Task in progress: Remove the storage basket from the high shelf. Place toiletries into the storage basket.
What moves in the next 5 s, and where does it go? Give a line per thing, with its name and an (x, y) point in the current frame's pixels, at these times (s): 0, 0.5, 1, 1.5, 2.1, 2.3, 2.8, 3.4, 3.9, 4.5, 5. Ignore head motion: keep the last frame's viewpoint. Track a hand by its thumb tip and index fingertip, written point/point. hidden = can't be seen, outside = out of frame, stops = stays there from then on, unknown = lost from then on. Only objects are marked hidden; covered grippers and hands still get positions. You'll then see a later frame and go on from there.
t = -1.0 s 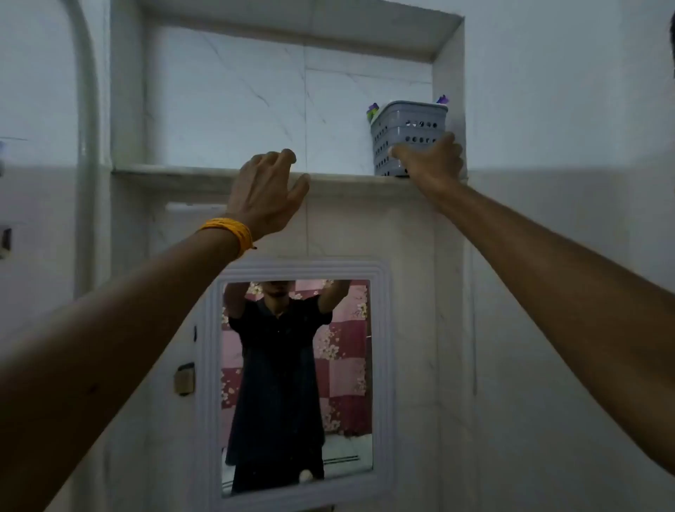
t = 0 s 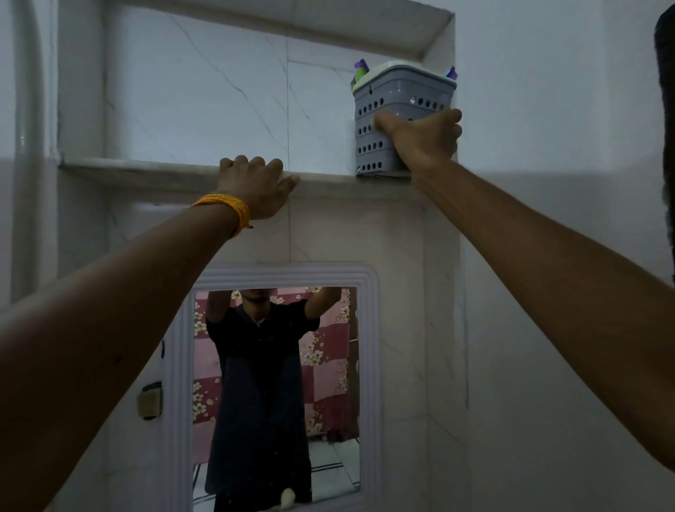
gray perforated storage basket: (401, 119) (394, 251) outside outside outside outside outside outside outside outside outside
left hand: (294, 177)/(269, 176) (295, 260)/(280, 235) outside outside outside outside outside outside outside outside outside
right hand: (373, 118)/(432, 119) (366, 257)/(424, 232) outside outside outside outside outside outside outside outside outside

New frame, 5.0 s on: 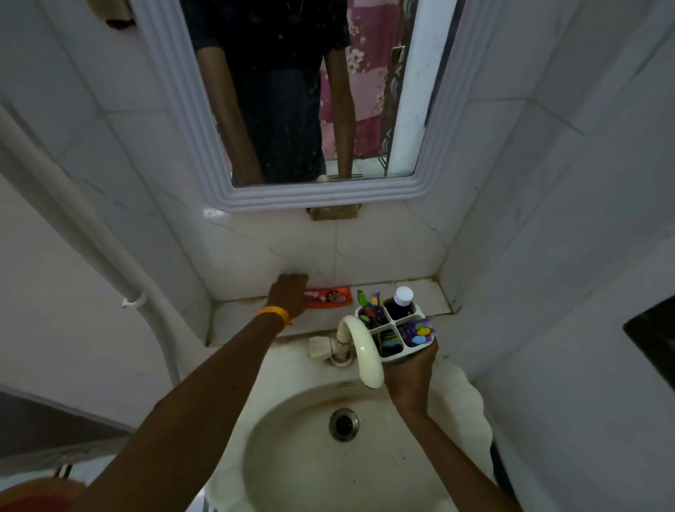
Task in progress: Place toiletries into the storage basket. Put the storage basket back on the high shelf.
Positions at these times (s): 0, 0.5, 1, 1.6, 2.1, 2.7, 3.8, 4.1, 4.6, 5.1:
gray perforated storage basket: (395, 331) (395, 331) (396, 332) (399, 334) (404, 336) (419, 312) hidden hidden hidden hidden
orange-red toothpaste tube with red cap: (321, 298) (319, 296) (370, 278) (385, 333) (389, 348) hidden hidden hidden hidden hidden
left hand: (308, 299)/(304, 281) (310, 304)/(303, 294) (364, 255)/(344, 264) (394, 310)/(370, 305) (383, 325)/(381, 320) (377, 243)/(363, 253) unknown
right hand: (362, 354)/(412, 326) (364, 357)/(414, 326) (364, 344)/(406, 321) (364, 348)/(408, 325) (370, 350)/(417, 332) (387, 323)/(431, 295) unknown

